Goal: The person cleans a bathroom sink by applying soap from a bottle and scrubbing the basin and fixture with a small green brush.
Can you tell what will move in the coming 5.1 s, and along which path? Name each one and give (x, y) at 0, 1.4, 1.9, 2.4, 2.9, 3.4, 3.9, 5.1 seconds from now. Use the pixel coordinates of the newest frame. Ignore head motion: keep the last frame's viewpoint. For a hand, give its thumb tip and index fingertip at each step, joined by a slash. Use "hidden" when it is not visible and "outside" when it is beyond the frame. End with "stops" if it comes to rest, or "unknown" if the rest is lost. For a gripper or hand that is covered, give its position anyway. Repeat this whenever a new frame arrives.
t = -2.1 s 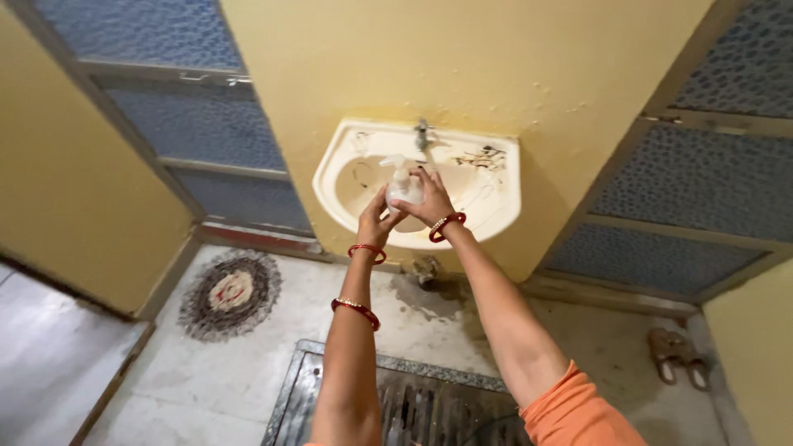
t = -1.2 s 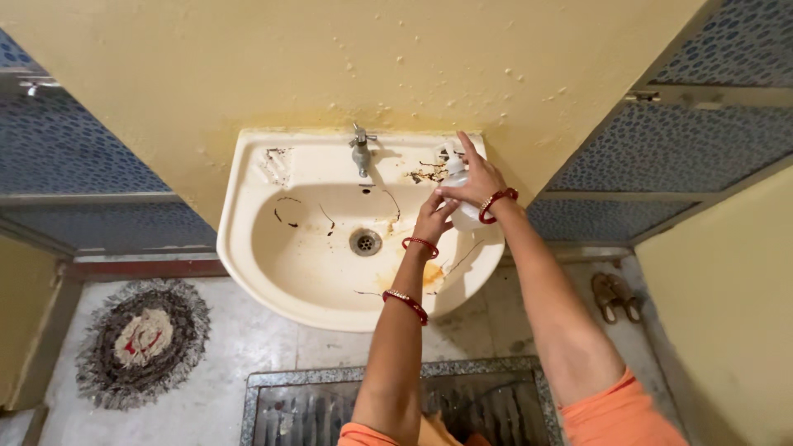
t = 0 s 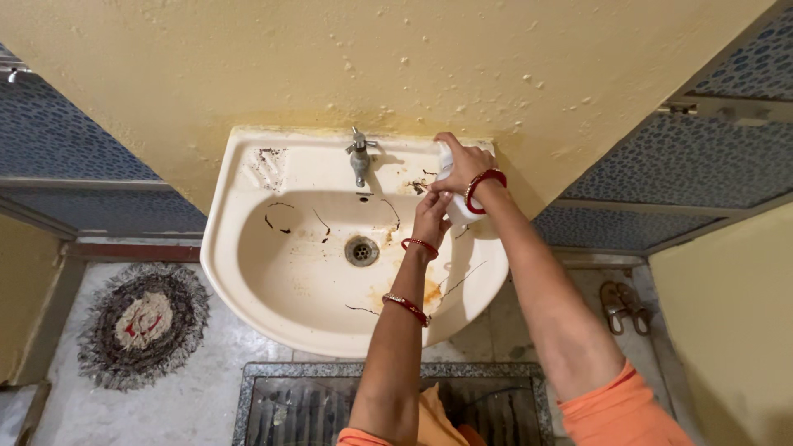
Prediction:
clear soap pump bottle: (457, 190) (445, 188) (397, 169) (349, 165) (334, 159) (322, 162) (320, 164) (282, 194)
left hand: (447, 194)/(452, 189) (437, 188)/(442, 183) (389, 176)/(394, 168) (342, 173)/(346, 164) (329, 173)/(334, 163) (318, 168)/(326, 158) (320, 171)/(324, 162) (289, 204)/(266, 178)
right hand: (434, 191)/(440, 142) (422, 186)/(432, 137) (379, 176)/(375, 115) (328, 174)/(323, 112) (311, 172)/(305, 113) (303, 167)/(298, 106) (301, 177)/(288, 114) (261, 180)/(278, 121)

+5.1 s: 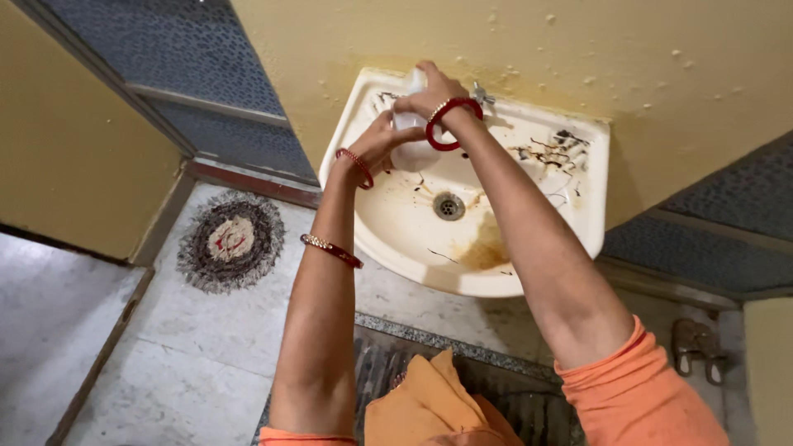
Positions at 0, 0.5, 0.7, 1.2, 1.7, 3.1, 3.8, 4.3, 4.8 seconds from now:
clear soap pump bottle: (413, 129) (481, 106) (501, 108) (519, 101) (495, 93) (499, 113) (591, 163) (611, 204) (578, 216)
left hand: (425, 131)/(403, 111) (499, 109)/(468, 84) (519, 105)/(492, 86) (531, 97)/(507, 81) (505, 75)/(501, 75) (510, 77)/(516, 86) (614, 129)/(616, 139) (634, 174)/(630, 184) (602, 186)/(597, 196)
right hand: (398, 112)/(422, 66) (449, 83)/(499, 25) (486, 89)/(520, 34) (504, 79)/(540, 31) (479, 65)/(521, 19) (497, 72)/(512, 66) (599, 121)/(630, 112) (621, 165)/(633, 173) (589, 176)/(587, 186)

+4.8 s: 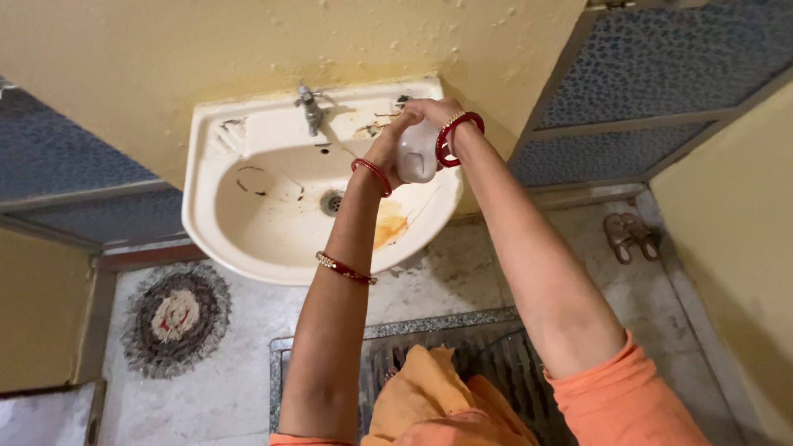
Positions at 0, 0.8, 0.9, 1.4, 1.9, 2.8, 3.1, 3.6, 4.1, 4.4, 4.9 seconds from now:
clear soap pump bottle: (418, 149) (302, 181) (303, 184) (377, 194) (372, 199) (282, 127) (252, 106) (238, 119) (268, 113) (341, 123) (414, 135)
left hand: (416, 114)/(427, 125) (283, 148)/(306, 153) (283, 152)/(302, 156) (364, 162)/(386, 170) (362, 167)/(378, 175) (221, 115)/(204, 99) (209, 85)/(197, 79) (192, 115)/(186, 110) (214, 115)/(216, 108) (296, 129)/(301, 133) (379, 128)/(377, 125)
right hand: (411, 109)/(417, 119) (272, 144)/(284, 150) (280, 151)/(291, 155) (358, 162)/(368, 166) (358, 166)/(370, 170) (271, 155)/(281, 111) (258, 138)/(257, 94) (249, 141)/(232, 105) (282, 129)/(270, 107) (363, 134)/(340, 111) (426, 156)/(411, 123)

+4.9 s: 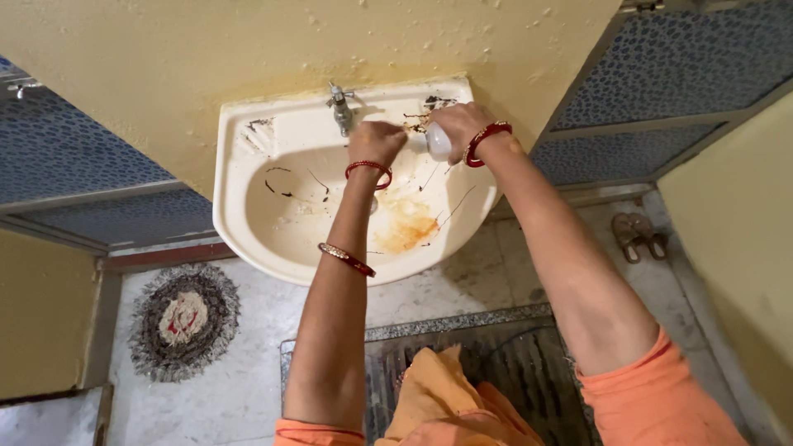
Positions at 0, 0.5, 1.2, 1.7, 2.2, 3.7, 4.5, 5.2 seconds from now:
clear soap pump bottle: (440, 140) (435, 145) (364, 143) (274, 125) (227, 109) (325, 40) (197, 125) outside
left hand: (405, 133)/(403, 129) (438, 172)/(423, 143) (346, 173)/(327, 154) (247, 151)/(230, 131) (195, 135)/(180, 112) (277, 40)/(255, 7) (220, 151)/(183, 133) outside
right hand: (453, 162)/(437, 128) (453, 168)/(445, 140) (382, 163)/(366, 132) (296, 133)/(280, 114) (242, 108)/(228, 92) (317, 70)/(329, 27) (184, 149)/(183, 108) outside

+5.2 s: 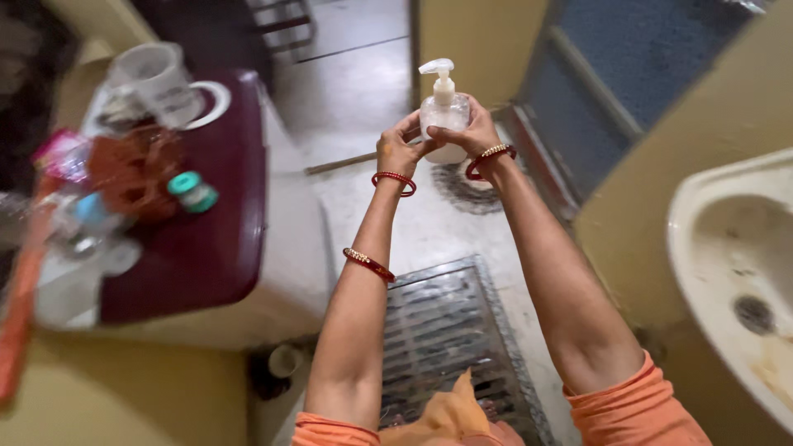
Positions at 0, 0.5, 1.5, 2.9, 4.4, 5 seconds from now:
clear soap pump bottle: (444, 118) (250, 154) (206, 223) (208, 231) hidden hidden
small green scrub brush: (192, 192) (192, 192) (192, 192) (225, 162) (728, 253) outside
left hand: (441, 142)/(425, 109) (250, 170)/(219, 147) (215, 240)/(190, 229) (260, 177)/(241, 164) (707, 242)/(717, 212) outside
right hand: (431, 130)/(445, 99) (246, 175)/(253, 125) (209, 236)/(211, 203) (267, 167)/(266, 158) (713, 247)/(729, 235) outside

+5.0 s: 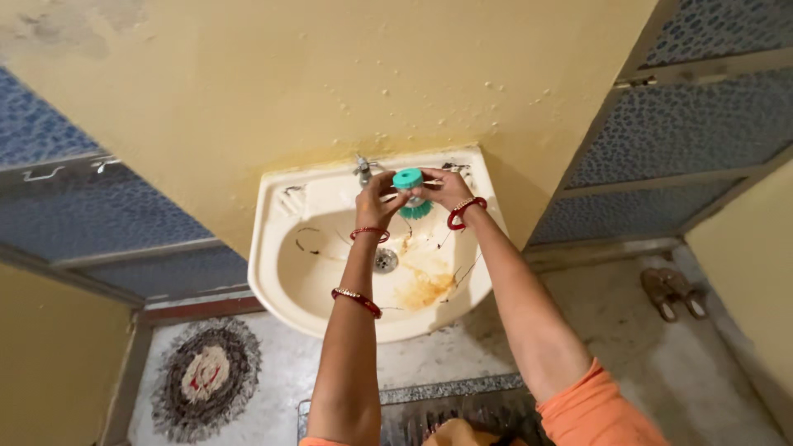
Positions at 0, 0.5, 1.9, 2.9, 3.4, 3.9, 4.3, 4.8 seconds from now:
small green scrub brush: (411, 193) (434, 183) (448, 179) (449, 177) stops
left hand: (409, 192)/(393, 172) (441, 185)/(431, 158) (455, 187)/(449, 161) (453, 190)/(446, 172) (445, 180)/(442, 169) (441, 168)/(440, 151) (448, 179)/(438, 165) (455, 174)/(447, 159)
right hand: (413, 190)/(415, 169) (442, 183)/(440, 164) (460, 184)/(455, 158) (464, 188)/(456, 166) (454, 182)/(451, 160) (442, 147)/(440, 149) (454, 173)/(444, 150) (456, 158)/(447, 142)

